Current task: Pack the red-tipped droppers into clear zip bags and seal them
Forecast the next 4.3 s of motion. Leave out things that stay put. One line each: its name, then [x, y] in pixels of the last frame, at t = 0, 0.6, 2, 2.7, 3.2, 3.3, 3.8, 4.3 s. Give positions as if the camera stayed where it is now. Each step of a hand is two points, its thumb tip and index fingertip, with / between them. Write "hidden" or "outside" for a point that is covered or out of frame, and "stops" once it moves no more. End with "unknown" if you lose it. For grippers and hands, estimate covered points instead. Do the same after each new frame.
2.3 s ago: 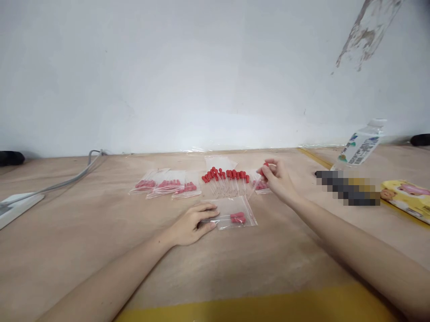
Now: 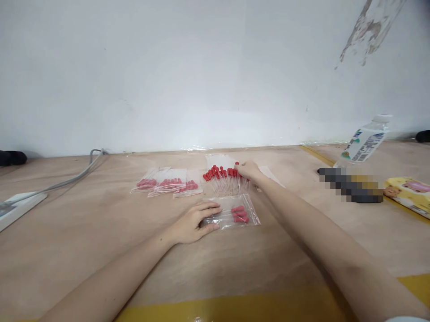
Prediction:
red-tipped dropper: [239, 172] [266, 187] [235, 207] [231, 208] stops
red-tipped dropper: hidden hidden [250, 182] [248, 180] [251, 172] [263, 173] [257, 192] [249, 202]
right hand: [234, 165]/[238, 171] [266, 180]/[271, 178] [245, 204]/[246, 206] [242, 170]/[245, 169] [254, 161]/[254, 159] [265, 160]/[267, 158] [265, 183]/[269, 184] [256, 202]/[256, 200]

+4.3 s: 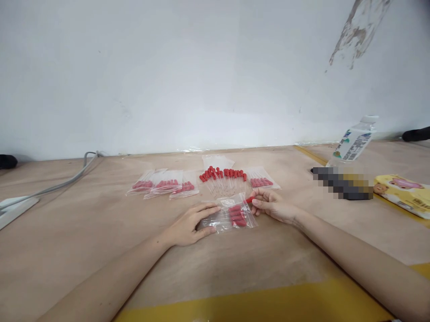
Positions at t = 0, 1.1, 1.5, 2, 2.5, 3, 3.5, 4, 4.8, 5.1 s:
clear zip bag: [230, 213] [230, 214] [230, 214] [231, 214] [232, 213] [254, 178] [263, 177] [259, 182] stops
clear zip bag: hidden hidden hidden hidden hidden hidden hidden hidden [221, 145] [212, 162]
red-tipped dropper: [245, 202] [230, 204] [227, 205] [227, 206] [227, 206] hidden hidden hidden hidden hidden
left hand: [216, 229]/[223, 208] [216, 229]/[224, 209] [216, 229]/[223, 210] [215, 228]/[224, 210] [216, 229]/[224, 210] [208, 210]/[209, 193] [208, 211]/[205, 197] [209, 211]/[203, 196] [208, 212]/[203, 197] [204, 204]/[182, 177]
right hand: [252, 202]/[252, 200] [245, 204]/[240, 203] [247, 207]/[236, 205] [246, 205]/[241, 207] [240, 204]/[239, 201] [268, 171]/[266, 173] [266, 175]/[269, 182] [244, 170]/[249, 173] [228, 144]/[232, 145] [230, 167]/[234, 166]

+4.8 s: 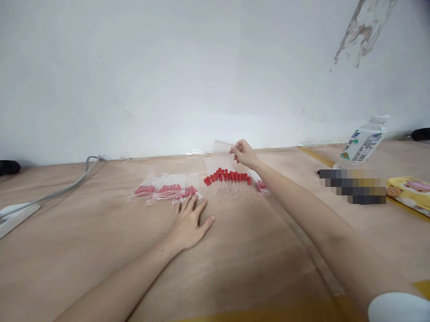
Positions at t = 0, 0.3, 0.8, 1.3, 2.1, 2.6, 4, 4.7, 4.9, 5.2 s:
clear zip bag: [224, 148] [216, 166] [224, 222] [225, 221] [227, 219] [227, 218] [233, 219] stops
red-tipped dropper: hidden [251, 188] [250, 184] [251, 185] [253, 202] [242, 217] [232, 225] stops
red-tipped dropper: hidden hidden hidden hidden hidden [248, 184] [246, 182] [265, 195] [260, 197] [248, 216]
left hand: [213, 218]/[207, 202] [208, 209]/[186, 182] [221, 239]/[221, 213] [220, 232]/[221, 217] [222, 233]/[224, 211] [225, 231]/[226, 207] [219, 231]/[223, 219] [220, 234]/[223, 219] [221, 234]/[223, 215] [221, 233]/[222, 209]
right hand: [231, 147]/[236, 147] [234, 171]/[238, 169] [249, 176]/[248, 174] [249, 175]/[250, 176] [262, 194]/[263, 193] [254, 217]/[253, 213] [247, 177]/[246, 180] [270, 180]/[272, 178] [263, 191]/[267, 190] [255, 216]/[256, 212]

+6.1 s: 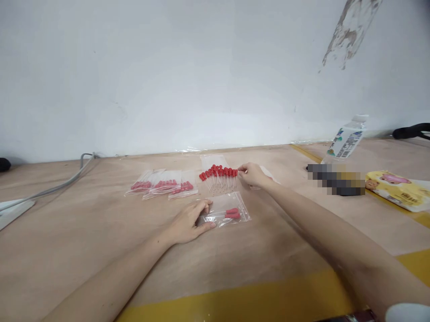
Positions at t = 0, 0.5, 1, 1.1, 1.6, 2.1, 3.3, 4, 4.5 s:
red-tipped dropper: [236, 179] [237, 175] [254, 188] [252, 190] [239, 202] [233, 204] [227, 208] [224, 206] [224, 206]
left hand: [214, 224]/[209, 217] [214, 224]/[215, 206] [215, 224]/[216, 206] [215, 224]/[216, 206] [215, 224]/[216, 206] [215, 224]/[217, 205] [215, 225]/[217, 207] [214, 224]/[222, 210] [215, 224]/[215, 211]
right hand: [241, 174]/[238, 175] [237, 166]/[237, 167] [260, 177]/[266, 176] [257, 181]/[263, 182] [243, 202]/[246, 200] [241, 204]/[243, 202] [234, 204]/[235, 203] [235, 176]/[233, 176] [235, 166]/[236, 168]

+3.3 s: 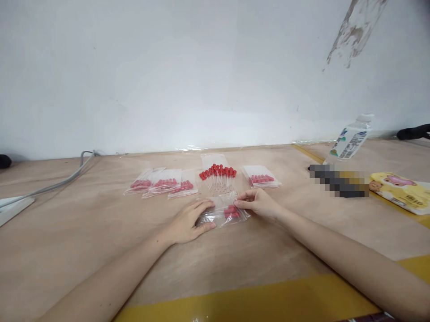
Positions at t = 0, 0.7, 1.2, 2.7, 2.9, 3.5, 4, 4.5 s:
red-tipped dropper: [234, 179] [236, 177] [236, 178] [233, 202] [230, 202] [224, 202] stops
right hand: [234, 204]/[235, 203] [236, 175]/[234, 176] [236, 166]/[236, 167] [237, 203]/[237, 202] [235, 202]/[233, 200] [233, 201]/[232, 198] [236, 192]/[238, 195] [229, 169]/[231, 169]

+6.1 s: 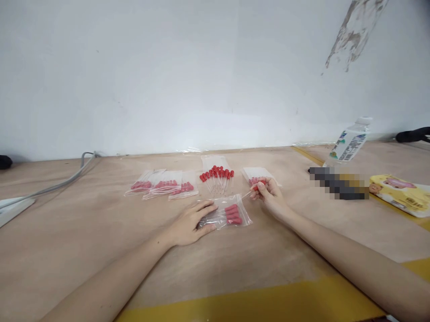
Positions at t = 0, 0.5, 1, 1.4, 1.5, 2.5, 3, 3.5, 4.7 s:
clear zip bag: [226, 212] [224, 211] [225, 211] [224, 212] [224, 212] [225, 209] [261, 168] [265, 175] [274, 176]
red-tipped dropper: [252, 191] [239, 201] [228, 203] [225, 204] [224, 204] hidden hidden hidden hidden
left hand: [215, 226]/[219, 207] [215, 226]/[217, 204] [215, 226]/[218, 203] [215, 225]/[218, 202] [215, 225]/[218, 202] [215, 224]/[218, 200] [213, 221]/[214, 198] [213, 221]/[214, 199] [194, 199]/[191, 189]
right hand: [258, 182]/[259, 183] [242, 204]/[246, 200] [233, 200]/[229, 199] [233, 197]/[234, 199] [233, 197]/[236, 199] [234, 200]/[231, 200] [261, 168]/[260, 164] [256, 176]/[260, 175] unknown

